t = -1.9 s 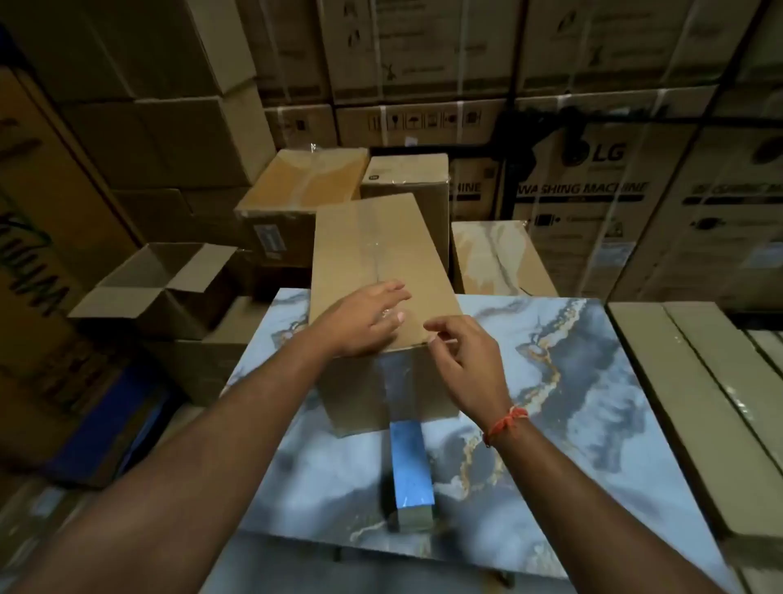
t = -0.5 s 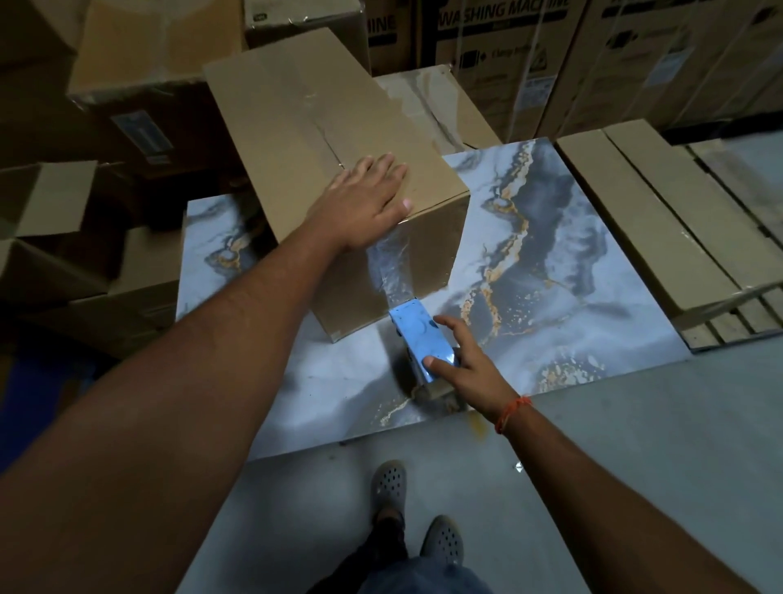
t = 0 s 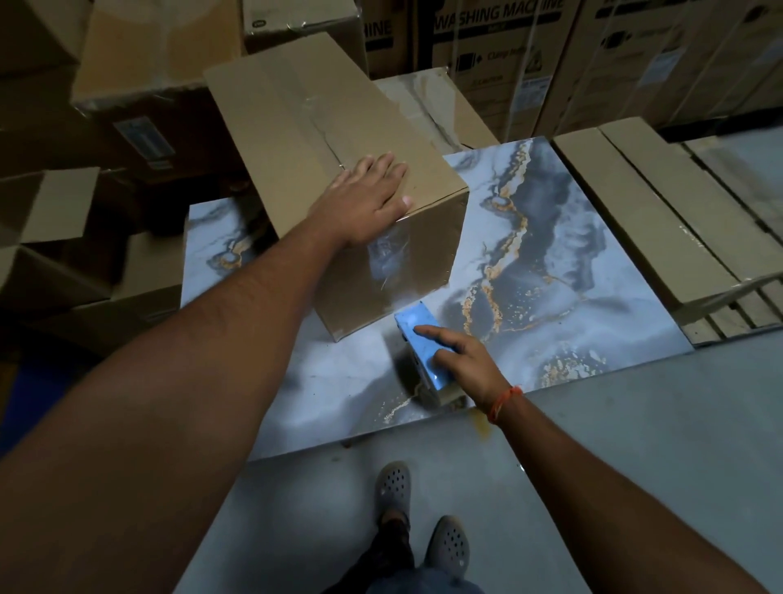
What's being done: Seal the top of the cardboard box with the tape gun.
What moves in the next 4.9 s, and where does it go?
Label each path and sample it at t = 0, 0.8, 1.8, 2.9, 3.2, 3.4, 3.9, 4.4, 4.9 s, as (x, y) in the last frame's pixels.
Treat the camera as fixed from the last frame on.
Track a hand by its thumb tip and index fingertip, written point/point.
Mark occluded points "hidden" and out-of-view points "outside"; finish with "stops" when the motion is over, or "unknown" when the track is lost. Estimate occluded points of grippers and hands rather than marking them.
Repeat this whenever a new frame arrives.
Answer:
blue tape gun with clear tape roll: (428, 353) (449, 383) (434, 364) (433, 363) (425, 356) (423, 351) (434, 365) (493, 333) (520, 337)
right hand: (430, 356)/(416, 331) (446, 378)/(442, 353) (427, 347)/(425, 331) (432, 341)/(421, 330) (420, 328)/(412, 317) (412, 311)/(411, 307) (436, 339)/(427, 331) (477, 351)/(469, 327) (506, 358)/(493, 328)

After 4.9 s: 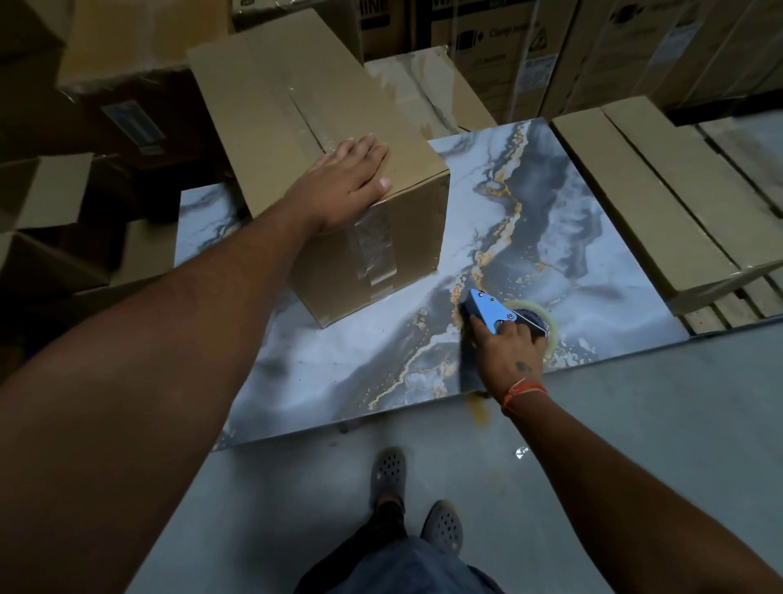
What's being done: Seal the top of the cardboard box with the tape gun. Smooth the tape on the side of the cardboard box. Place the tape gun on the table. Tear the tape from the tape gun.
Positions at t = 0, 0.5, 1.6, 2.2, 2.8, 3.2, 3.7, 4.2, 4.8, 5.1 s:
blue tape gun with clear tape roll: (507, 325) (504, 331) (504, 331) (504, 331) (500, 321) (499, 304) (483, 269) (503, 289) (535, 297) (545, 298)
left hand: (385, 181)/(383, 143) (389, 184)/(389, 147) (376, 185)/(393, 150) (397, 205)/(407, 163) (452, 273)/(466, 265) (493, 320)/(476, 313) (493, 275)/(483, 259) (513, 299)/(502, 265) (540, 313)/(533, 269) (560, 311)/(545, 267)
right hand: (492, 346)/(480, 316) (360, 257)/(406, 221) (380, 262)/(414, 269) (415, 275)/(427, 268) (487, 338)/(505, 303) (495, 330)/(505, 281) (476, 301)/(505, 236) (544, 244)/(528, 220) (574, 265)/(543, 239) (578, 263)/(552, 243)

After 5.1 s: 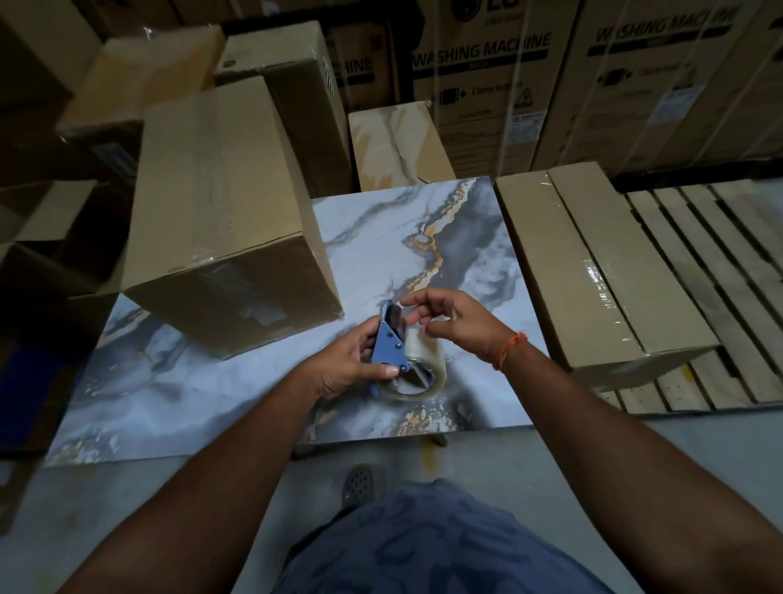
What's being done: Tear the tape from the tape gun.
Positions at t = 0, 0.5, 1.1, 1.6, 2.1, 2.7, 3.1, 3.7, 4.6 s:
blue tape gun with clear tape roll: (403, 359) (394, 354) (386, 350) (384, 352) (385, 349) (369, 341) (364, 346) (360, 348) (374, 347)
left hand: (399, 375)/(402, 329) (391, 372)/(398, 326) (383, 367)/(390, 325) (383, 367)/(389, 325) (381, 367)/(388, 325) (377, 361)/(375, 320) (374, 367)/(367, 328) (369, 369)/(360, 325) (387, 366)/(375, 316)
right hand: (430, 330)/(407, 307) (407, 320)/(399, 312) (404, 303)/(402, 300) (406, 312)/(379, 300) (396, 316)/(391, 308) (424, 327)/(413, 329) (405, 339)/(402, 334) (397, 339)/(392, 333) (404, 334)/(402, 331)

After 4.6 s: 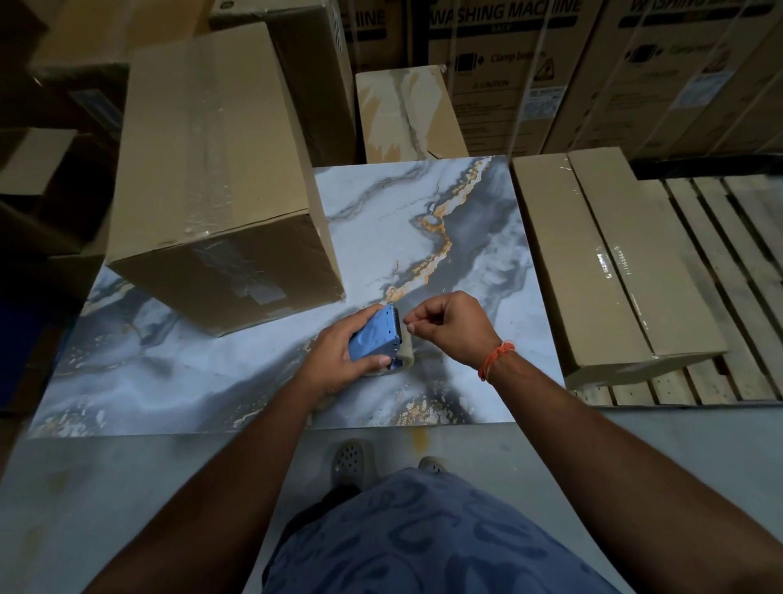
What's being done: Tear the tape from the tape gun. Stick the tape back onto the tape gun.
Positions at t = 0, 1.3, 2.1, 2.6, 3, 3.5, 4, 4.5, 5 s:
blue tape gun with clear tape roll: (380, 339) (376, 321) (372, 331) (419, 334) (442, 338) (448, 342) (428, 345) stops
left hand: (392, 357)/(382, 304) (380, 341)/(378, 291) (370, 351)/(373, 301) (418, 351)/(427, 306) (437, 351)/(439, 323) (461, 353)/(452, 329) (457, 333)/(447, 328) (468, 353)/(471, 324) (454, 357)/(455, 329)
right hand: (412, 326)/(409, 322) (419, 298)/(417, 299) (460, 293)/(459, 292) (503, 329)/(501, 324) (512, 336)/(511, 328) (514, 333)/(518, 319) (512, 338)/(515, 323) (517, 337)/(520, 324) (520, 337)/(524, 325)

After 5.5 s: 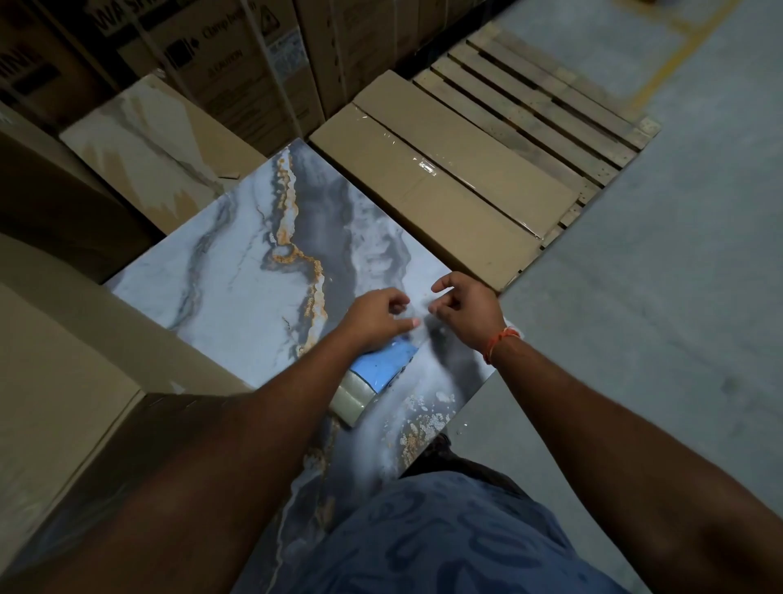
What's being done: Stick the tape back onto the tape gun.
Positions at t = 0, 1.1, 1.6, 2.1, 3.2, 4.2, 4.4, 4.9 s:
blue tape gun with clear tape roll: (371, 377) (371, 377) (371, 377) (371, 377) (371, 377) (395, 370) (391, 366) (372, 389)
left hand: (420, 324)/(404, 306) (412, 311)/(407, 303) (407, 323)/(416, 312) (409, 323)/(413, 320) (391, 322)/(372, 329) (392, 382)/(390, 351) (386, 376)/(394, 348) (374, 380)/(377, 357)
right hand: (437, 309)/(435, 294) (434, 328)/(444, 327) (434, 326)/(433, 322) (426, 331)/(426, 323) (401, 349)/(399, 351) (428, 366)/(405, 355) (429, 358)/(405, 346) (421, 358)/(395, 337)

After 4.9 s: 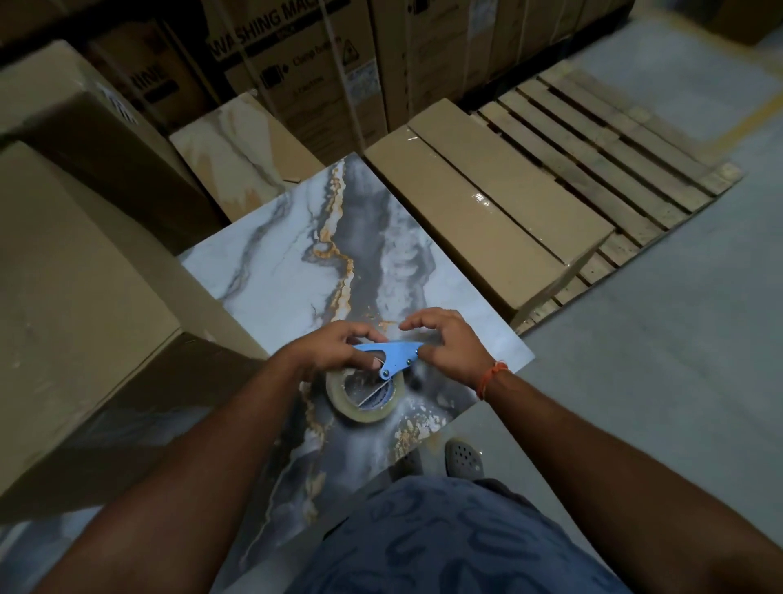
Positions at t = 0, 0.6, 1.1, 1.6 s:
blue tape gun with clear tape roll: (373, 376) (377, 374) (393, 331) (392, 334)
left hand: (377, 368)/(384, 349) (384, 366)/(399, 353) (388, 321)/(414, 331) (391, 311)/(426, 297)
right hand: (422, 354)/(402, 332) (402, 356)/(410, 354) (408, 325)/(420, 350) (402, 330)/(404, 349)

